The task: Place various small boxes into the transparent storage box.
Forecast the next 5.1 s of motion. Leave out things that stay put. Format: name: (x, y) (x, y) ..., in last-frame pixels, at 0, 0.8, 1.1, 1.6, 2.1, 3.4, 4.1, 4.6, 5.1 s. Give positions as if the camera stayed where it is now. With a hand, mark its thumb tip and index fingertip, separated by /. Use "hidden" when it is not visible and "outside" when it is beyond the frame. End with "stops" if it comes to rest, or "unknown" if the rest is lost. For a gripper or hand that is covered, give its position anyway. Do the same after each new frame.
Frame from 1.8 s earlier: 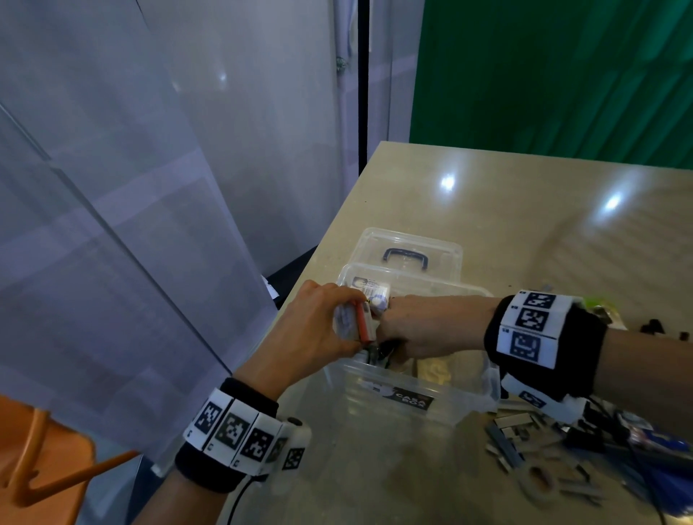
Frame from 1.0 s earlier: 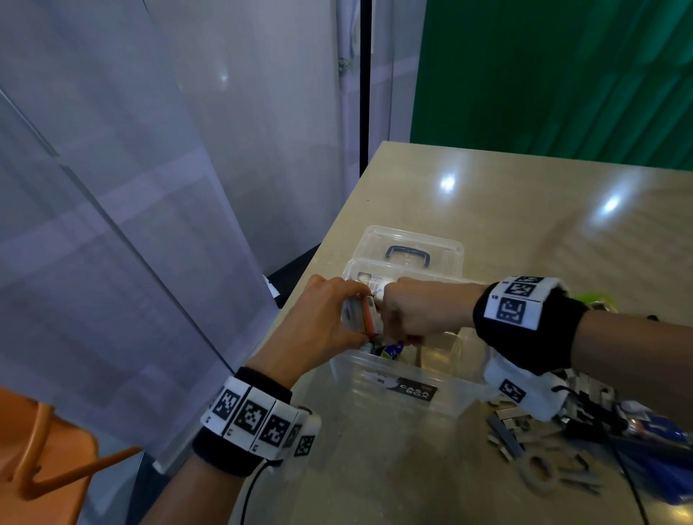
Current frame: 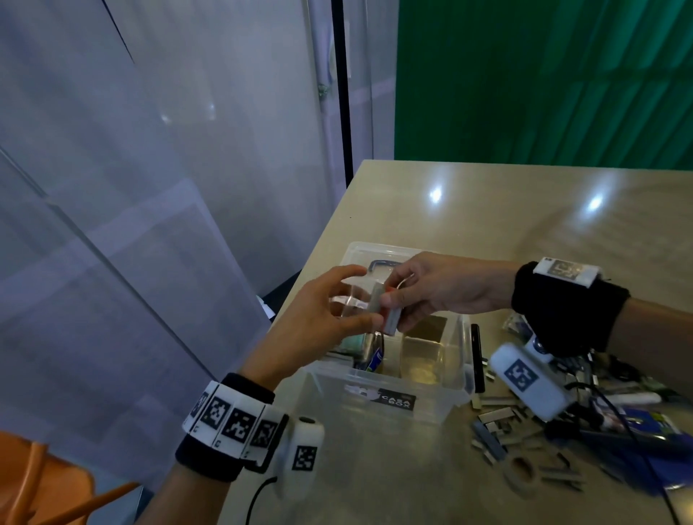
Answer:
small red and white box: (386, 306) (334, 353) stops
green-topped packet of clips: (565, 312) (565, 312) (565, 312) (565, 312) (565, 312) hidden (560, 282) (464, 311) (430, 352)
left hand: (379, 319)/(368, 269) (338, 325)/(345, 314) (342, 331)/(341, 324) (332, 321)/(338, 308) (488, 286)/(491, 273) (582, 311)/(570, 307) (506, 313)/(516, 268) (415, 332)/(421, 323) (403, 338)/(410, 332)
right hand: (385, 302)/(380, 304) (335, 341)/(345, 343) (333, 350)/(346, 347) (363, 300)/(373, 307) (525, 296)/(541, 314) (686, 310)/outside (582, 279)/(567, 258) (457, 302)/(458, 278) (424, 328)/(423, 311)

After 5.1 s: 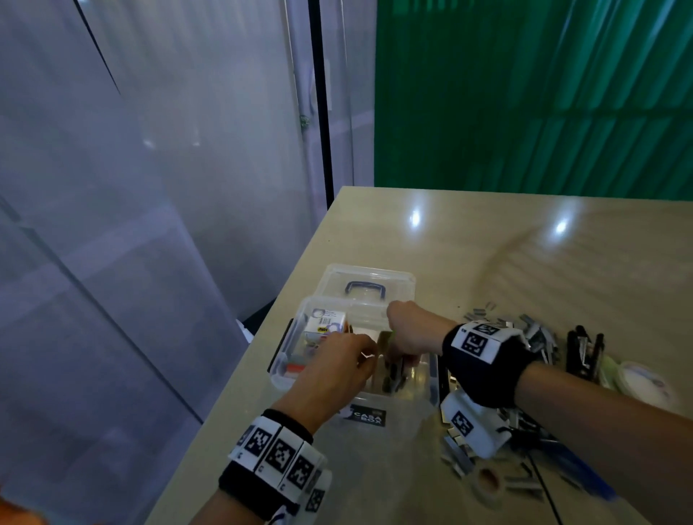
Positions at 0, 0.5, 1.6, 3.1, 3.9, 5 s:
small clear and blue packet: hidden hidden (498, 337) (337, 353) (343, 368) (345, 370)
left hand: (372, 355)/(380, 350) (402, 340)/(404, 341) (473, 348)/(481, 334) (315, 361)/(318, 337) (328, 357)/(330, 342) (322, 357)/(331, 336)
right hand: (394, 345)/(393, 329) (410, 322)/(403, 299) (514, 350)/(516, 345) (349, 337)/(341, 342) (354, 353)/(348, 357) (349, 363)/(352, 361)

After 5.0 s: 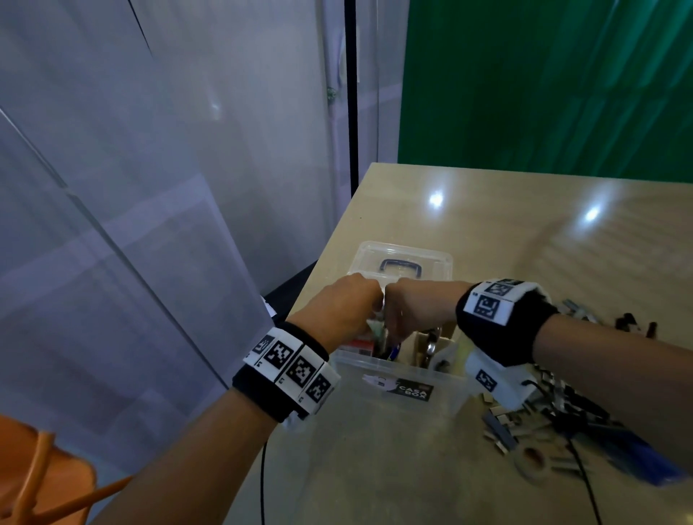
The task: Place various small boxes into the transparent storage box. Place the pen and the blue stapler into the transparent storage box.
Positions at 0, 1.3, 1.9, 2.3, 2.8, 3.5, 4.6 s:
black marker pen: (625, 432) (625, 432) (625, 432) (637, 434) (654, 380) (460, 322) (421, 349)
pen with black cap: hidden hidden (629, 384) (661, 376) (680, 336) (504, 300) (462, 340)
left hand: (369, 331)/(376, 310) (587, 403)/(599, 402) (602, 386)/(607, 386) (620, 447)/(606, 425) (635, 408)/(627, 401) (479, 323)/(472, 264) (446, 333)/(458, 306)
right hand: (396, 337)/(397, 336) (662, 399)/(647, 390) (670, 389)/(656, 388) (682, 383)/(677, 387) outside/(674, 337) (497, 290)/(515, 251) (471, 311)/(465, 317)

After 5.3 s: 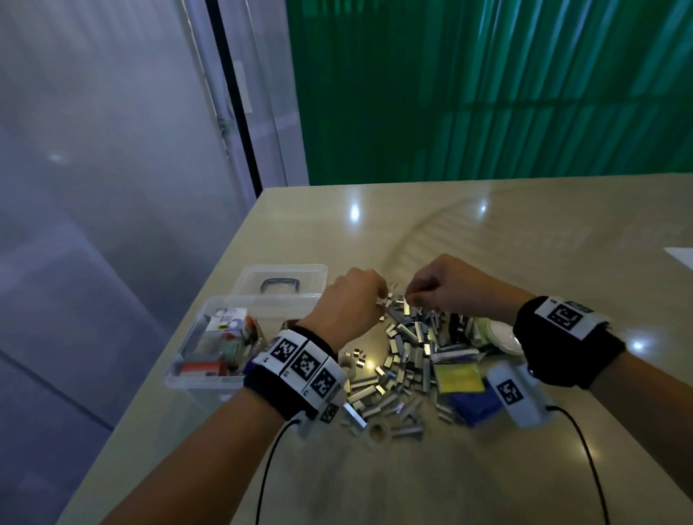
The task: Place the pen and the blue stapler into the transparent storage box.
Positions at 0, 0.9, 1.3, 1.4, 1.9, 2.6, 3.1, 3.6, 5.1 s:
white marker with black cap: (457, 354) (467, 353) (456, 317) (445, 306) (401, 327) (365, 366) (396, 349) (430, 327) (235, 328)
yellow and blue blister pack: (458, 375) (458, 375) (458, 375) (458, 375) (458, 375) (458, 375) (458, 372) (459, 369) (295, 316)
left hand: (384, 306)/(386, 295) (444, 354)/(437, 349) (455, 312)/(451, 312) (454, 303)/(449, 305) (411, 325)/(402, 329) (365, 400)/(362, 365) (399, 365)/(391, 358) (427, 343)/(415, 330) (238, 324)/(241, 340)
right hand: (409, 300)/(410, 304) (493, 346)/(494, 352) (469, 338)/(464, 332) (458, 330)/(458, 330) (428, 363)/(427, 367) (376, 441)/(375, 432) (416, 384)/(426, 383) (459, 364)/(455, 356) (306, 318)/(295, 314)

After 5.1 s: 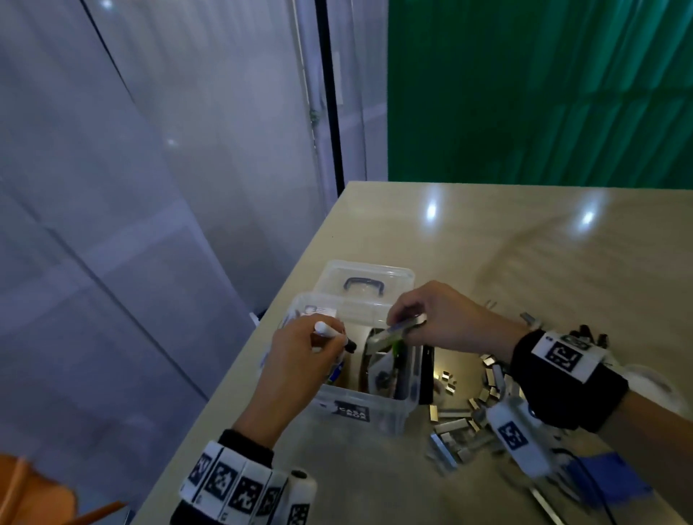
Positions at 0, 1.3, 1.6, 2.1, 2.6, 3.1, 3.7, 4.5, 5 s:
white marker with black cap: (334, 336) (358, 313) (400, 310) (405, 337) (400, 368) stops
yellow and blue blister pack: (395, 332) (362, 353) (367, 356) hidden hidden hidden hidden hidden hidden
blue stapler: (604, 478) (604, 478) (604, 478) (604, 478) (604, 478) (604, 478) (604, 478) (627, 458) (537, 348)
left hand: (336, 331)/(338, 349) (366, 318)/(362, 319) (381, 330)/(372, 322) (384, 360)/(376, 345) (379, 345)/(371, 343) (466, 330)/(454, 330) (547, 402)/(541, 391) (641, 485)/(624, 457) (550, 361)/(527, 340)
right hand: (406, 336)/(394, 329) (367, 344)/(362, 330) (391, 328)/(385, 296) (396, 319)/(396, 299) (389, 331)/(390, 318) (477, 340)/(477, 340) (639, 410)/(658, 431) (642, 448)/(631, 455) (584, 338)/(553, 345)

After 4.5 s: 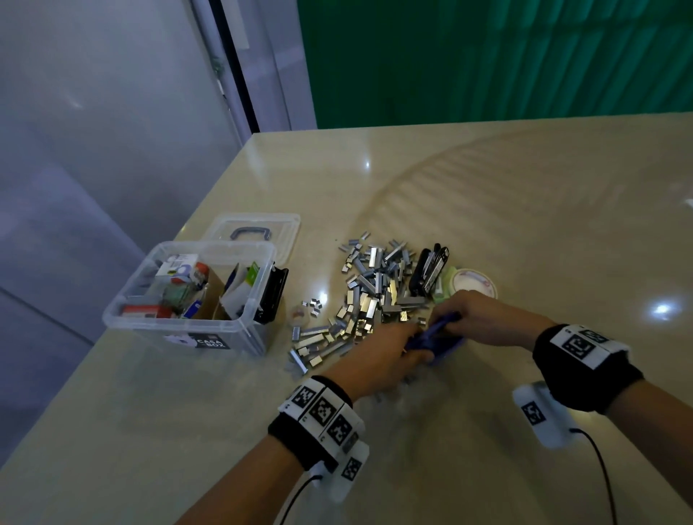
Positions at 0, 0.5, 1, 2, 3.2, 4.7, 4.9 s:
blue stapler: (436, 339) (336, 255) (245, 238) (182, 246) (251, 296) (239, 309) (239, 309)
left hand: (429, 354)/(426, 337) (332, 262)/(322, 248) (196, 275)/(203, 263) (151, 277)/(158, 268) (207, 297)/(230, 290) (384, 285)/(387, 261) (397, 304)/(389, 264)
right hand: (442, 328)/(434, 335) (347, 236)/(339, 249) (231, 234)/(242, 225) (174, 241)/(179, 235) (247, 277)/(222, 284) (448, 271)/(428, 249) (450, 283)/(418, 248)

